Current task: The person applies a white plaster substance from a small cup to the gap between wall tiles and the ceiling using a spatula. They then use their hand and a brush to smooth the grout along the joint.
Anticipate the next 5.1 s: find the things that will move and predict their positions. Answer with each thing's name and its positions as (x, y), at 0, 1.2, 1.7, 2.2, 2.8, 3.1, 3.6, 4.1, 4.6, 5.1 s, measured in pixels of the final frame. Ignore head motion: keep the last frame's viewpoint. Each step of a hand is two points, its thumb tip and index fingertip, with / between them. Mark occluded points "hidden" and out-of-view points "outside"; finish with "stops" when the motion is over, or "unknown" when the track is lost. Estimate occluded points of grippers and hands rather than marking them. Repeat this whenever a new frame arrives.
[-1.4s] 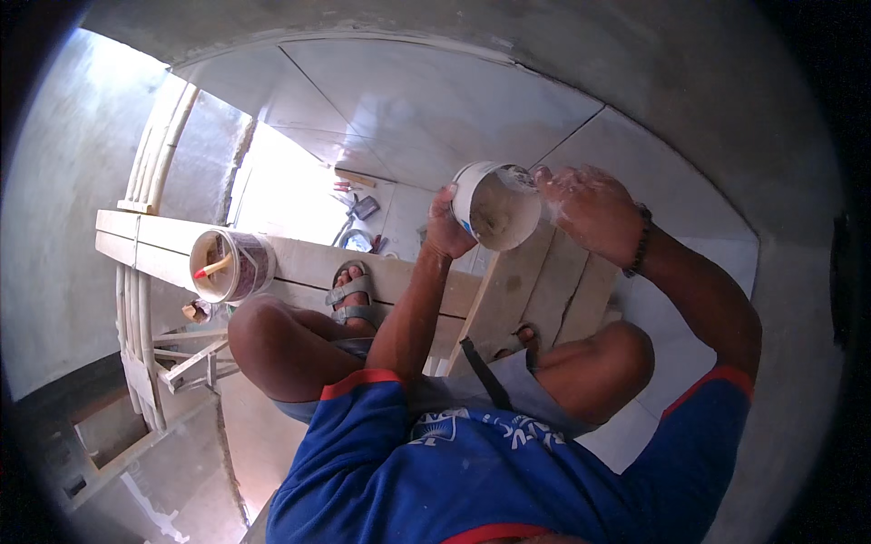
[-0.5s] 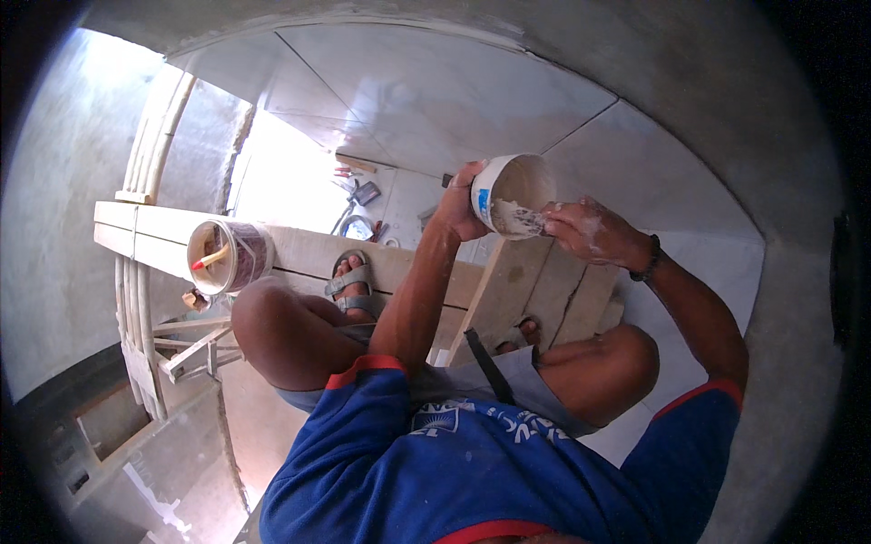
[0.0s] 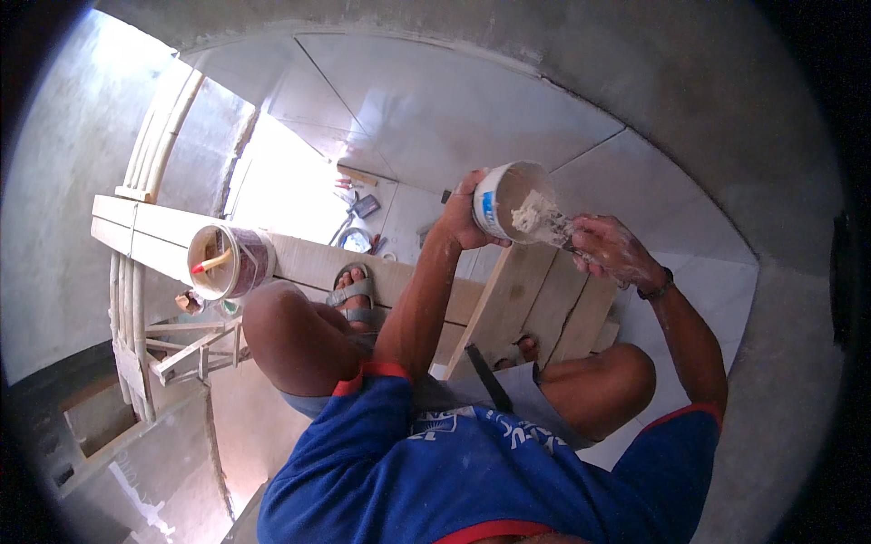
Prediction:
small white plaster cup with blue label: (512, 203) (482, 158) (491, 154) (506, 151) (491, 153) (487, 154) (485, 167) (496, 160) (499, 157) (476, 149)
metal putty spatula: (555, 228) (550, 110) (564, 108) (564, 111) (547, 106) (572, 139) (571, 118) (586, 162) (588, 129) (571, 117)
left hand: (480, 169)/(517, 185) (443, 148)/(485, 143) (451, 143)/(496, 141) (462, 136)/(504, 135) (445, 140)/(489, 135) (440, 144)/(486, 137) (438, 161)/(484, 151) (452, 154)/(494, 145) (454, 150)/(499, 140) (428, 147)/(476, 131)
right hand: (574, 239)/(568, 244) (530, 150)/(550, 116) (540, 146)/(562, 117) (554, 147)/(567, 116) (533, 134)/(546, 103) (558, 170)/(563, 158) (566, 125)/(551, 136) (568, 185)/(577, 172) (569, 171)/(581, 133) (554, 155)/(572, 117)

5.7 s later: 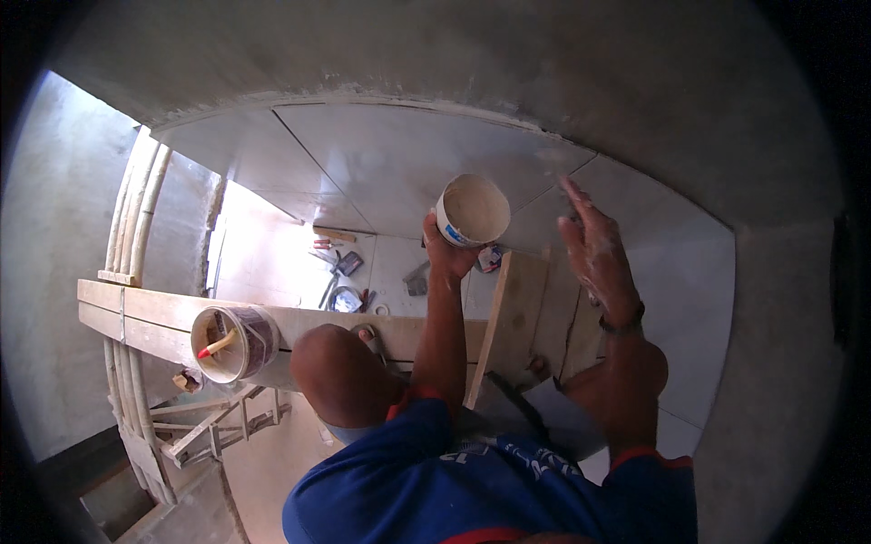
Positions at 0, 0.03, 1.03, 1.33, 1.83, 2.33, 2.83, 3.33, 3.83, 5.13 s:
small white plaster cup with blue label: (472, 211) (474, 210) (483, 218) (471, 215) (489, 227) (507, 250) (523, 248) (509, 220) (503, 200) (501, 188)
metal putty spatula: (563, 188) (553, 177) (625, 171) (571, 188) (525, 225) (514, 261) (539, 263) (569, 237) (584, 157) (566, 155)
left hand: (429, 212)/(465, 193) (430, 212)/(466, 193) (438, 218)/(474, 198) (424, 219)/(459, 193) (437, 217)/(480, 181) (478, 219)/(513, 210) (497, 215)/(517, 216) (470, 191)/(504, 192) (460, 181)/(494, 179) (455, 168)/(495, 168)
right hand: (565, 220)/(565, 177) (560, 216)/(558, 170) (647, 193)/(635, 164) (586, 210)/(571, 193) (564, 243)/(546, 220) (543, 266)/(533, 257) (562, 263)/(555, 265) (591, 246)/(573, 238) (570, 198)/(586, 163) (546, 196)/(570, 151)

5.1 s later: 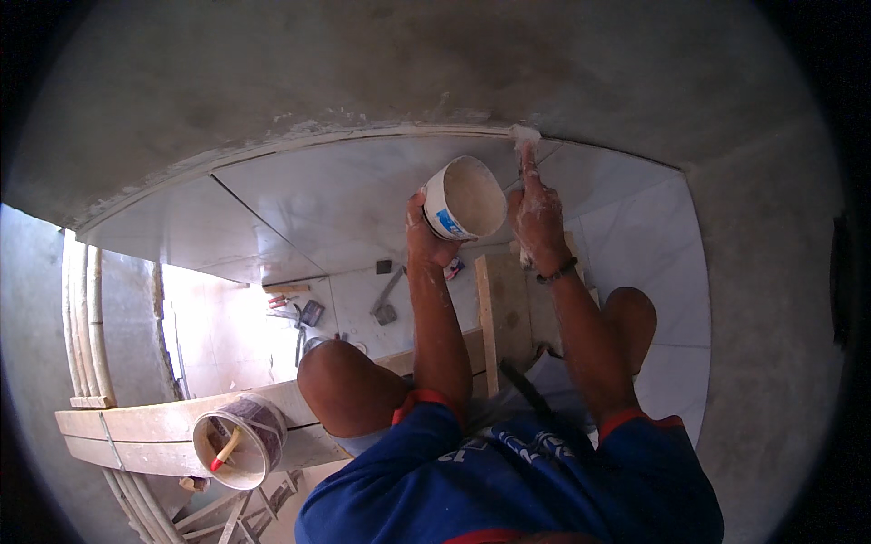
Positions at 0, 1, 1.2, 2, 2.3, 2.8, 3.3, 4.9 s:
small white plaster cup with blue label: (465, 199) (463, 197) (464, 192) (464, 194) (461, 193) (463, 195) (460, 191) (481, 242)
metal putty spatula: (527, 150) (536, 152) (536, 146) (527, 161) (565, 146) (545, 157) (555, 147) (597, 145)
left hand: (415, 191)/(451, 180) (411, 187)/(447, 174) (415, 182)/(451, 171) (412, 185)/(446, 173) (412, 184)/(445, 172) (413, 188)/(445, 175) (405, 184)/(442, 168) (440, 238)/(459, 219)
right hand: (515, 194)/(531, 145) (539, 190)/(537, 146) (549, 185)/(537, 142) (544, 198)/(536, 150) (540, 176)/(567, 142) (547, 201)/(547, 153) (545, 193)/(552, 148) (622, 156)/(591, 138)

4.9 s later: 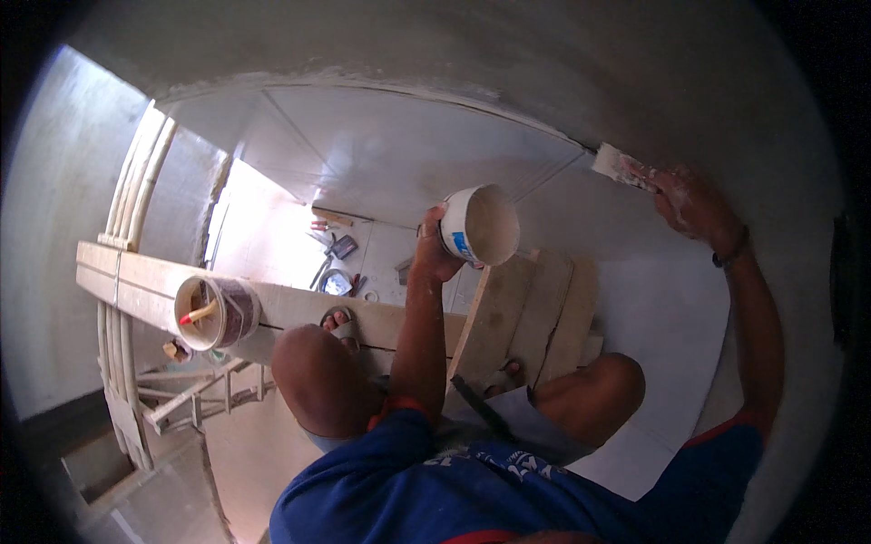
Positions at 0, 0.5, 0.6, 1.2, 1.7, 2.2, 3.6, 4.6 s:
small white plaster cup with blue label: (480, 226) (477, 225) (479, 226) (498, 228) (484, 220) (496, 240) (583, 279) (578, 292)
metal putty spatula: (627, 170) (417, 96) (444, 102) (603, 161) (587, 214) (550, 203) (622, 253) (615, 267)
left hand: (438, 204)/(471, 198) (434, 207)/(466, 197) (439, 204)/(469, 196) (456, 204)/(486, 199) (437, 211)/(478, 193) (445, 223)/(487, 206) (499, 164)/(486, 121) (353, 99)/(294, 84)
right hand: (655, 194)/(622, 160) (461, 98)/(417, 86) (492, 108)/(447, 93) (637, 180)/(602, 150) (610, 242)/(595, 221) (536, 231)/(532, 203) (611, 275)/(605, 264) (603, 290)/(598, 279)

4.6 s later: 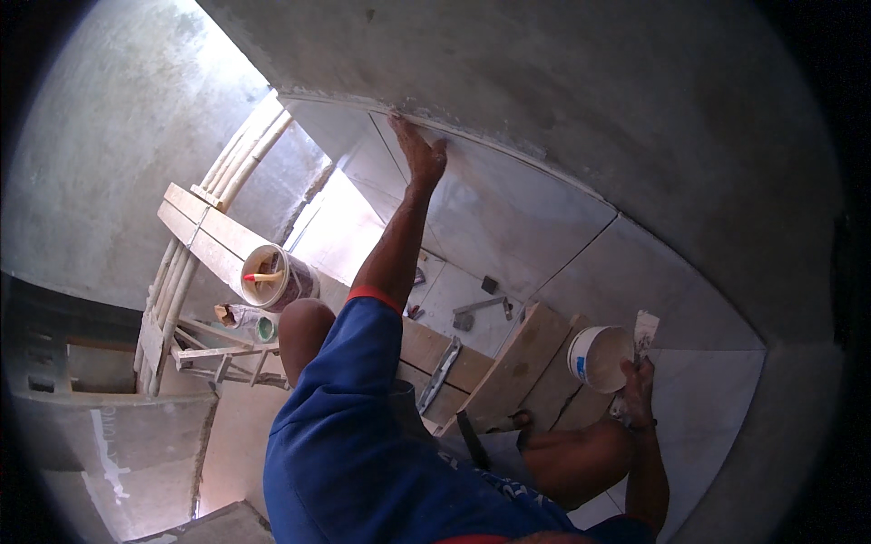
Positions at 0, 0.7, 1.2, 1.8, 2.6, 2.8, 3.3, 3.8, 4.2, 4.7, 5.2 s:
small white plaster cup with blue label: (602, 359) (596, 354) (610, 369) (616, 368) (608, 330) (593, 326) (578, 322) (558, 305) (555, 305) (544, 298) (566, 318)
metal putty spatula: (642, 341) (636, 335) (649, 352) (653, 349) (641, 300) (623, 287) (606, 278) (585, 262) (585, 263) (579, 255) (611, 269)
left hand: (442, 139)/(397, 115) (379, 130)/(349, 142) (359, 92)/(342, 116) (588, 161)/(526, 141) (274, 103)/(268, 124) (263, 103)/(255, 120) (294, 83)/(276, 86) (335, 73)/(305, 73) (273, 55)/(266, 69) (336, 52)/(333, 77) (422, 59)/(412, 91)
right hand: (625, 361)/(625, 351) (615, 357)/(618, 346) (629, 371)/(633, 364) (635, 370)/(638, 364) (626, 328)/(631, 321) (611, 318)/(618, 312) (594, 313)/(600, 309) (573, 294)/(580, 289) (572, 298)/(579, 297) (562, 288)/(569, 286) (588, 303)/(595, 297)

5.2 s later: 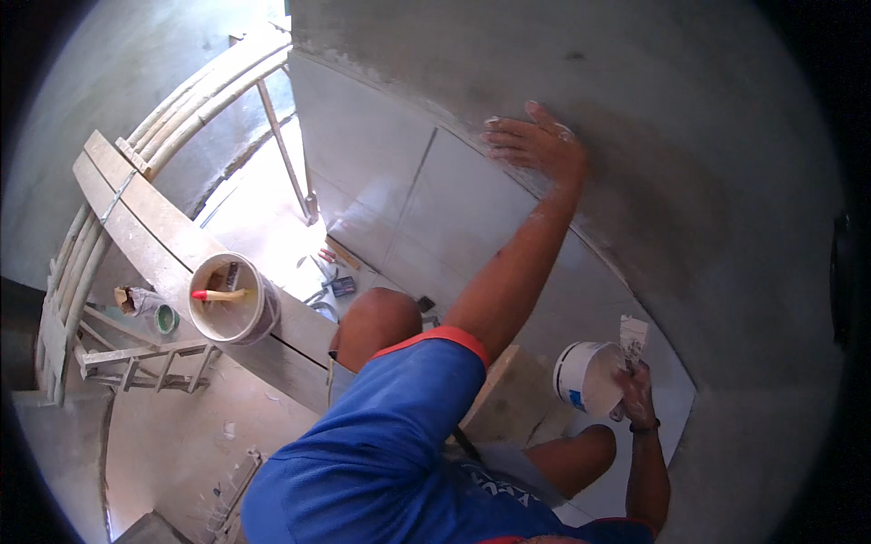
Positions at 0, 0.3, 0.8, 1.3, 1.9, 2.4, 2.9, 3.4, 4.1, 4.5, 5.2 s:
small white plaster cup with blue label: (591, 378) (603, 400) (623, 417) (632, 431) (566, 370) (539, 384) (507, 398) stops
metal putty spatula: (631, 345) (651, 371) (670, 399) (677, 420) (603, 354) (564, 364) (545, 393) (543, 398) (539, 425) (535, 422) (521, 421)
left hand: (532, 104)/(490, 124) (576, 151)/(535, 168) (634, 215)/(595, 226) (666, 271)/(645, 269) (677, 325)/(663, 292) (303, 400)/(305, 406) (391, 326)/(386, 328) (545, 416)/(541, 413) (518, 411)/(523, 402) (525, 400)/(525, 389) (574, 366)/(571, 348)
right hand: (616, 370)/(612, 362) (635, 395)/(630, 385) (654, 420)/(652, 409) (658, 434)/(659, 423) (596, 378)/(595, 369) (566, 385)/(562, 377) (533, 407)/(531, 402) (530, 409)/(529, 403) (541, 436)/(534, 431) (541, 430)/(534, 416) (525, 415)/(526, 408)

